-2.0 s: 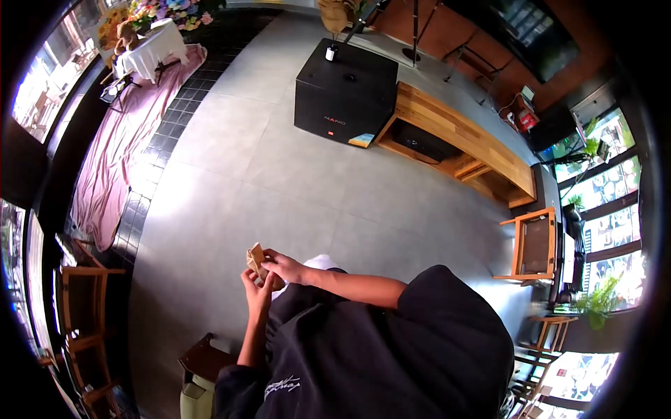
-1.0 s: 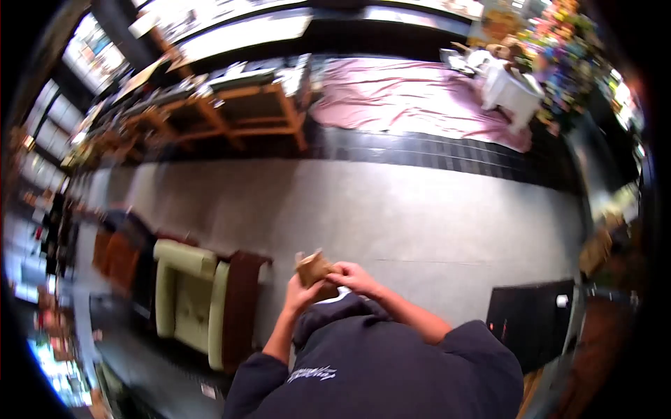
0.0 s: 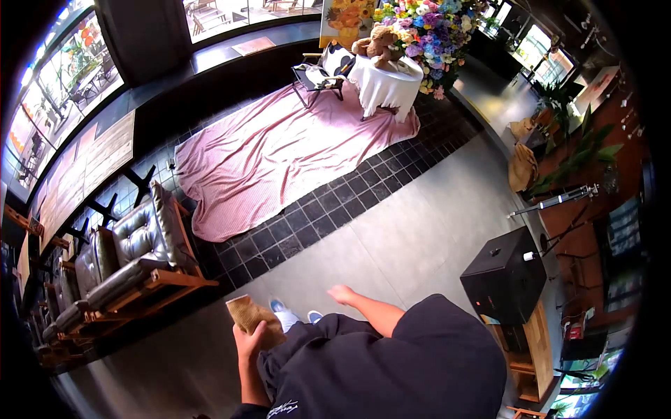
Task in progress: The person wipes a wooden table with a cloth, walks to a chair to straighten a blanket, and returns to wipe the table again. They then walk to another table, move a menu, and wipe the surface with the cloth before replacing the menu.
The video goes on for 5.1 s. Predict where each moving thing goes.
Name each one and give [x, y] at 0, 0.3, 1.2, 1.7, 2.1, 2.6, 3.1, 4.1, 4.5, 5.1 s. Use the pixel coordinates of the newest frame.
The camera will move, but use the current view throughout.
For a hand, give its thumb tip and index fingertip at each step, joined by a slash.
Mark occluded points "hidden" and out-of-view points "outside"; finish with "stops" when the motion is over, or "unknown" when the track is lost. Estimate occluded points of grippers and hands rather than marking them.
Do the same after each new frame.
tan cleaning cloth: [253, 318] [197, 251] [173, 106] [156, 85] [177, 58] [183, 52] [238, 30] [302, 68] [302, 67] [287, 59]
left hand: [263, 322]/[257, 316] [206, 257]/[204, 251] [178, 107]/[178, 106] [158, 84]/[159, 86] [178, 55]/[180, 57] [186, 50]/[185, 54] [236, 31]/[240, 31] [299, 69]/[304, 67] [302, 68]/[303, 66] [289, 66]/[291, 66]
right hand: [328, 292]/[333, 299] [271, 232]/[277, 237] [232, 128]/[234, 137] [237, 137]/[245, 141] [223, 116]/[230, 121] [229, 83]/[229, 86] [257, 89]/[257, 94] [313, 84]/[317, 85] [311, 85]/[313, 86] [305, 93]/[306, 93]

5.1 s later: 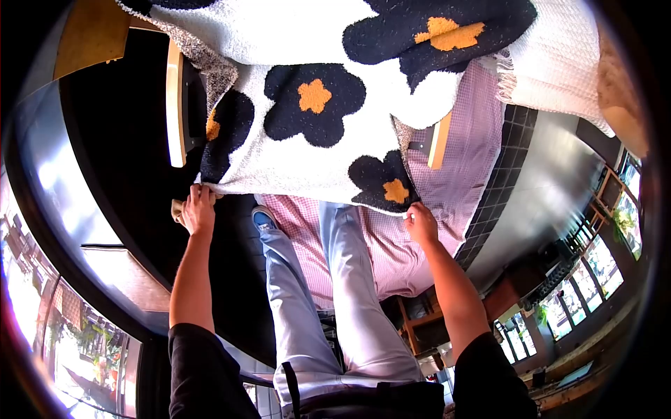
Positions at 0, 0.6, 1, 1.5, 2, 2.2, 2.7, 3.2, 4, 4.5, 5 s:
tan cleaning cloth: [179, 211] [203, 187] [200, 188] [247, 106] [251, 70] [216, 84] [235, 103] [238, 151] [260, 354] [334, 399] [370, 413]
white blanket with black flowers: [320, 79] [324, 80] [320, 87] [320, 78] [319, 80] [322, 75] [320, 69] [318, 69] [344, 83] stops
left hand: [208, 199]/[206, 190] [212, 188]/[202, 191] [212, 185]/[206, 187] [249, 106]/[238, 89] [245, 80]/[242, 52] [227, 87]/[203, 74] [241, 113]/[220, 89] [235, 128]/[208, 117] [271, 355]/[265, 345] [246, 361]/[244, 347] [362, 416]/[363, 411]
right hand: [407, 217]/[410, 214] [401, 176]/[407, 176] [394, 186]/[395, 183] [355, 109]/[380, 88] [362, 75]/[367, 52] [377, 91]/[388, 67] [395, 92]/[406, 99] [384, 117]/[397, 112] [360, 340]/[359, 331] [327, 379]/[325, 373] [286, 377]/[284, 373]

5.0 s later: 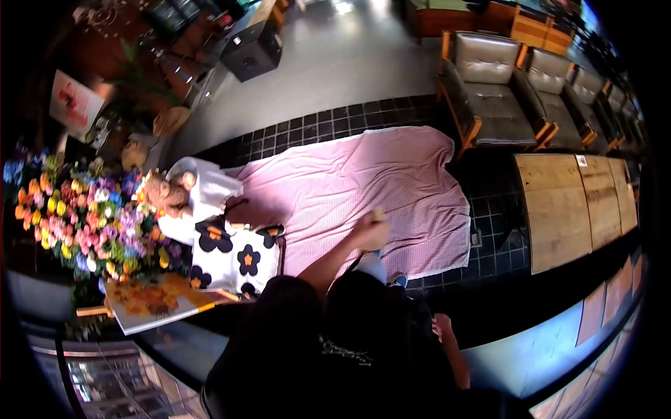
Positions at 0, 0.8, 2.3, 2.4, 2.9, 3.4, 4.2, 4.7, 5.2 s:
tan cleaning cloth: [377, 220] [554, 288] [587, 209] [575, 212] [568, 156] [562, 171] [522, 154] [570, 150] [535, 151]
left hand: [388, 230]/[383, 228] [567, 274]/[562, 271] [547, 264]/[541, 246] [549, 262]/[543, 245] [550, 257]/[543, 244] [549, 252]/[540, 239] [547, 232]/[534, 217] stops
right hand: [432, 315]/[431, 316] [549, 294]/[549, 289] [580, 222]/[581, 211] [571, 227]/[570, 219] [559, 166]/[557, 159] [559, 188]/[558, 178] [523, 170]/[518, 160] [567, 156]/[566, 148] [532, 167]/[529, 154]

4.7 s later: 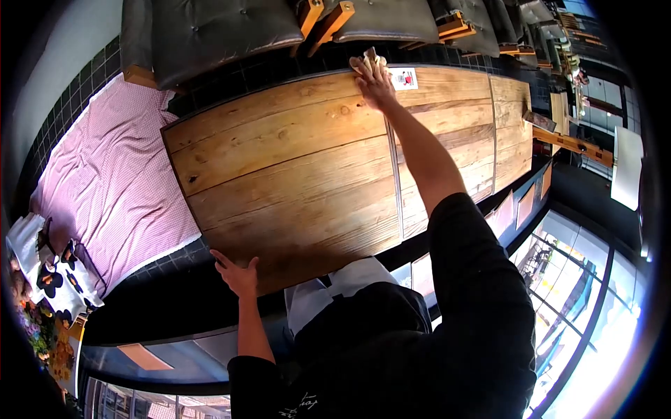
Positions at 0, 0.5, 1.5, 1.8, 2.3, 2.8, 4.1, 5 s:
tan cleaning cloth: [368, 64] [221, 104] [353, 142] [202, 218] [388, 154] [223, 251] [393, 235] [308, 281]
left hand: [256, 261]/[211, 251] [257, 261]/[212, 251] [252, 265]/[211, 251] [249, 266]/[211, 255] [248, 268]/[212, 251] [202, 263]/[214, 254] [252, 279]/[218, 268] [247, 284]/[219, 268]
right hand: [352, 79]/[357, 59] [200, 152]/[201, 119] [323, 177]/[336, 155] [216, 256]/[212, 236] [367, 182]/[376, 162] [237, 284]/[231, 267] [374, 259]/[382, 244] [309, 276]/[312, 270]

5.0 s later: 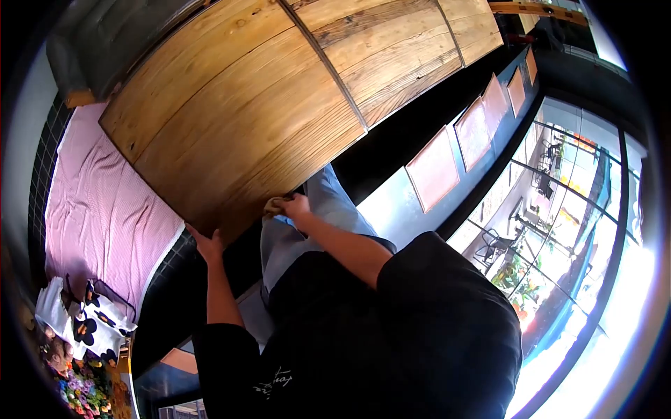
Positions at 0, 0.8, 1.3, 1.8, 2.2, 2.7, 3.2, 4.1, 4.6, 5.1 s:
tan cleaning cloth: [277, 207] [402, 113] [417, 115] [427, 51] [336, 14] outside outside outside outside outside
left hand: [216, 231]/[184, 223] [258, 195]/[241, 192] [368, 163]/[356, 150] [371, 77]/[341, 42] [367, 69]/[336, 36] [368, 67]/[335, 34] [366, 70]/[335, 35] [368, 68]/[334, 35] [367, 69]/[332, 37] [368, 67]/[330, 39]
right hand: [275, 200]/[279, 195] [404, 103]/[403, 106] [423, 119]/[423, 101] [425, 62]/[434, 46] [347, 30]/[336, 14] outside outside outside outside [294, 2]/outside

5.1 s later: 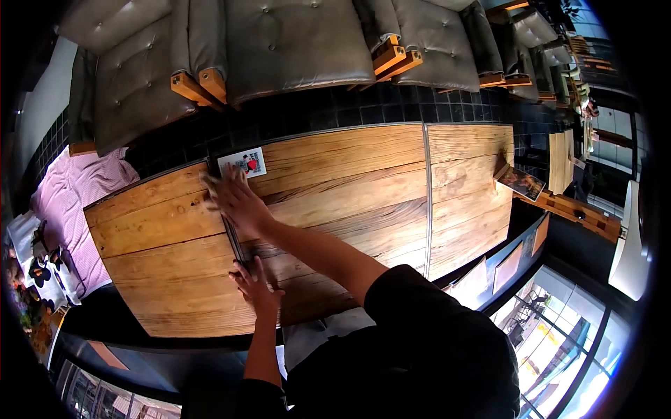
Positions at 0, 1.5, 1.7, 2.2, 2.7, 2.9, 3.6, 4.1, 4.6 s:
tan cleaning cloth: [216, 190] [364, 188] [428, 179] [276, 279] [379, 239] [278, 284] [403, 257] [292, 322] [363, 302]
left hand: [282, 294]/[253, 259] [285, 298]/[244, 292] [289, 303]/[249, 298] [294, 319]/[258, 315] [283, 328]/[261, 317] [281, 328]/[260, 317] [283, 327]/[262, 317] [263, 337]/[257, 320] [292, 315]/[253, 313]
right hand: [225, 214]/[215, 195] [367, 205]/[368, 192] [415, 188]/[422, 176] [286, 292]/[276, 282] [369, 252]/[378, 239] [286, 300]/[283, 285] [389, 268]/[402, 259] [302, 331]/[294, 327] [367, 299]/[361, 294]

